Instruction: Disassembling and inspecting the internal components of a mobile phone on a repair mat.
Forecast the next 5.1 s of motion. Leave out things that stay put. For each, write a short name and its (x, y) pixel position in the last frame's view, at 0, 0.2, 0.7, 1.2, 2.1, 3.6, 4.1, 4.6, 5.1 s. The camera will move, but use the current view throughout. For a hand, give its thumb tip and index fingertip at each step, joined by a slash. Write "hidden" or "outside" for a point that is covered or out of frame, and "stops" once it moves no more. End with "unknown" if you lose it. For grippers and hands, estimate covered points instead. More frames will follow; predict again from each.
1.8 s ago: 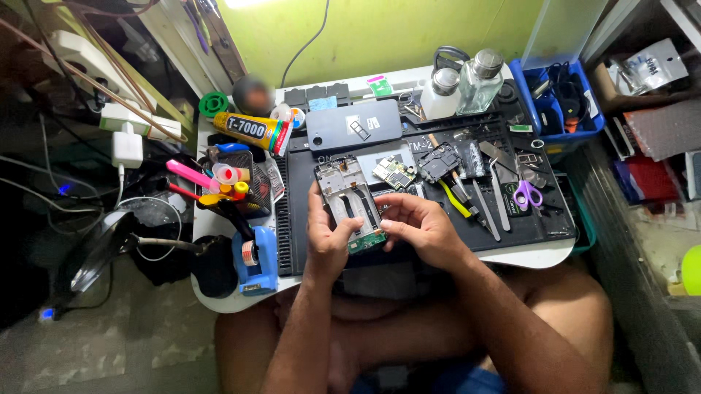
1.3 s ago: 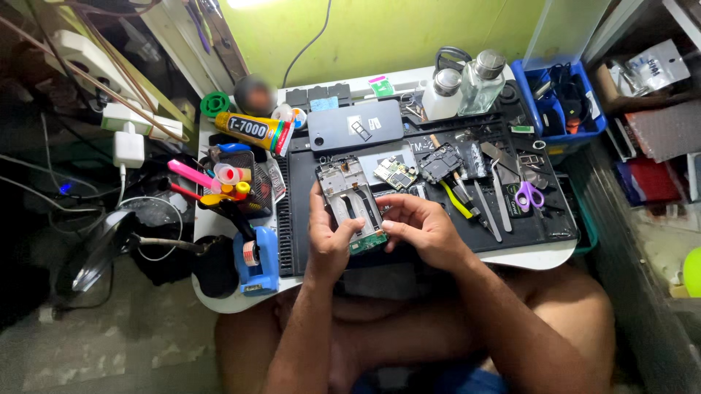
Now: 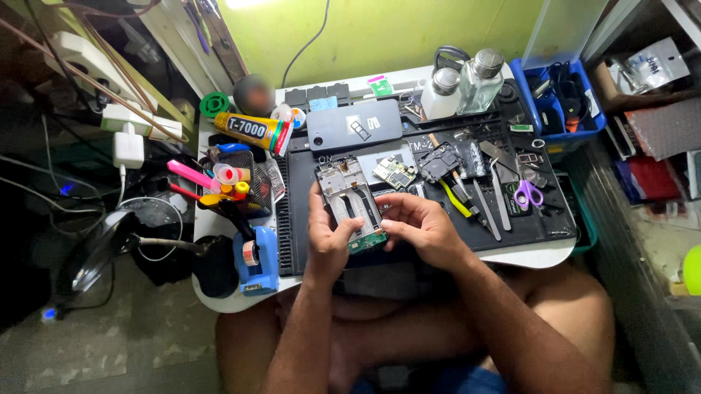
opened phone chassis with green circuit board: (350, 205) (350, 205) (359, 212) (366, 218) (363, 215) (363, 217) (368, 222) (371, 224) (362, 218)
left hand: (363, 218)/(332, 172) (360, 217)/(330, 174) (369, 218)/(358, 204) (391, 241)/(360, 192) (390, 234)/(360, 190) (396, 233)/(371, 193) (391, 242)/(370, 203) (392, 242)/(375, 206) (388, 232)/(362, 195)
right hand: (383, 223)/(376, 201) (383, 224)/(375, 199) (402, 193)/(394, 184) (414, 184)/(396, 183) (401, 200)/(402, 191) (396, 200)/(400, 195) (397, 196)/(402, 198) (400, 193)/(403, 199) (399, 204)/(403, 192)

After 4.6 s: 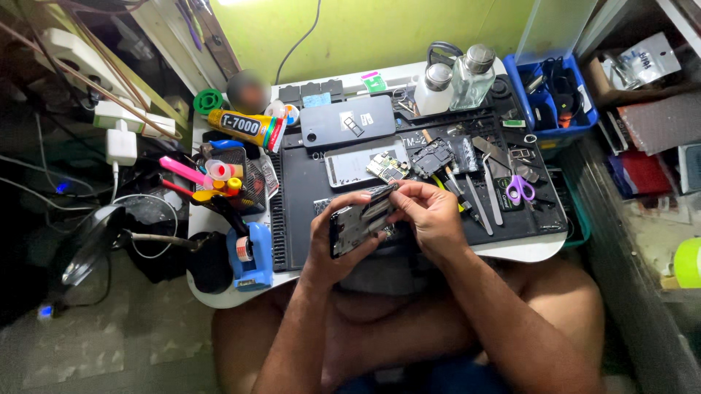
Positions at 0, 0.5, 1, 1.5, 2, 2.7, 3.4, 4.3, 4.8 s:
opened phone chassis with green circuit board: (363, 220) (354, 214) (344, 208) (345, 207) (345, 208) (353, 213) stops
left hand: (383, 237)/(366, 201) (379, 227)/(354, 190) (364, 210)/(338, 179) (357, 206)/(336, 175) (356, 209)/(336, 178) (372, 226)/(350, 185) (369, 228)/(351, 189) (366, 225)/(349, 183) (361, 226)/(348, 187)
right hand: (392, 189)/(395, 195) (391, 200)/(395, 188) (391, 215)/(388, 186) (395, 215)/(398, 178) (389, 226)/(382, 189) (392, 197)/(389, 185) (392, 200)/(391, 186) (395, 208)/(391, 188) (395, 210)/(395, 191)

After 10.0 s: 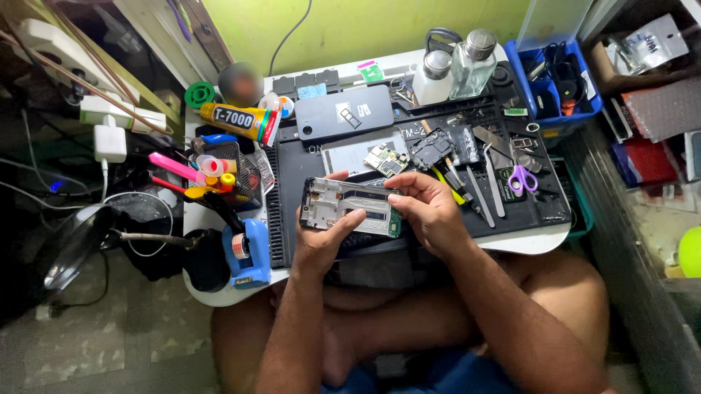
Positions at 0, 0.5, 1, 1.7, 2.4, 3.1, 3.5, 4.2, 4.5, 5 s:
opened phone chassis with green circuit board: (350, 207) (351, 207) (352, 207) (355, 196) (364, 204) stops
left hand: (366, 216)/(348, 175) (366, 217)/(348, 175) (368, 218)/(349, 175) (361, 210)/(343, 176) (351, 206)/(345, 206) (363, 214)/(350, 212) (360, 210)/(351, 207) stops
right hand: (390, 194)/(388, 180) (390, 194)/(388, 180) (392, 193)/(388, 179) (391, 189)/(391, 169) (394, 206)/(393, 193) (388, 209)/(381, 196) (387, 205)/(380, 197) (390, 203)/(383, 195) stops

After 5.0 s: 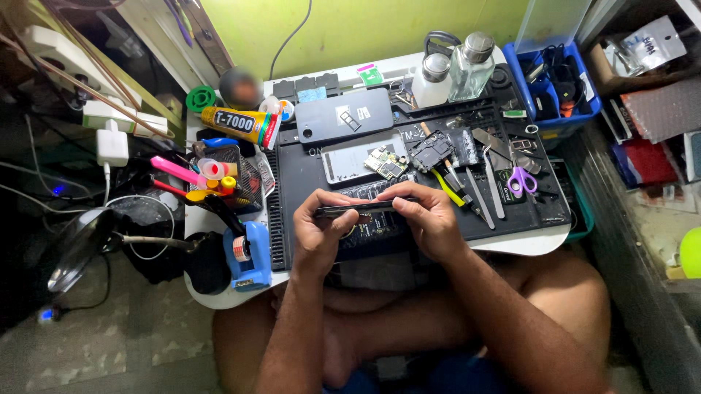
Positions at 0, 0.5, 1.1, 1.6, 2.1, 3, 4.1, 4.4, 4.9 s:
left hand: (357, 210)/(348, 209) (355, 212)/(347, 210) (352, 208)/(348, 205) (322, 194)/(335, 188) (358, 213)/(342, 175) (360, 216)/(334, 179) (375, 221)/(333, 188) stops
right hand: (395, 203)/(380, 200) (395, 202)/(381, 199) (396, 197)/(383, 194) (410, 180)/(391, 180) (411, 175)/(402, 165) (380, 222)/(380, 182) (376, 217)/(382, 182) (384, 212)/(385, 182) (377, 215)/(381, 182)

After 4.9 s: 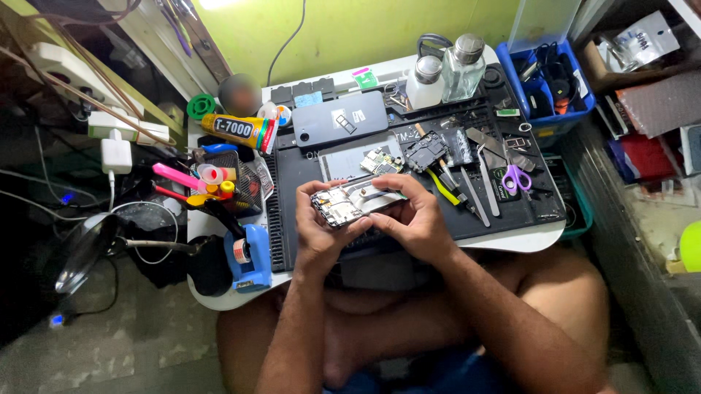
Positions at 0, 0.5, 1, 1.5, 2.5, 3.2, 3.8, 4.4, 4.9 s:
opened phone chassis with green circuit board: (358, 201) (358, 201) (358, 201) (358, 201) (355, 196) (349, 195) (337, 196) stops
left hand: (369, 222)/(327, 188) (369, 221)/(327, 188) (368, 221)/(328, 189) (368, 222)/(328, 188) (362, 216)/(324, 182) (348, 211)/(315, 180) (302, 200)/(312, 171) (306, 200)/(316, 176) (319, 204)/(316, 173)
right hand: (371, 215)/(375, 183) (376, 213)/(376, 184) (382, 209)/(376, 184) (387, 207)/(374, 185) (401, 207)/(378, 186) (401, 206)/(382, 186) (387, 213)/(380, 180) stops

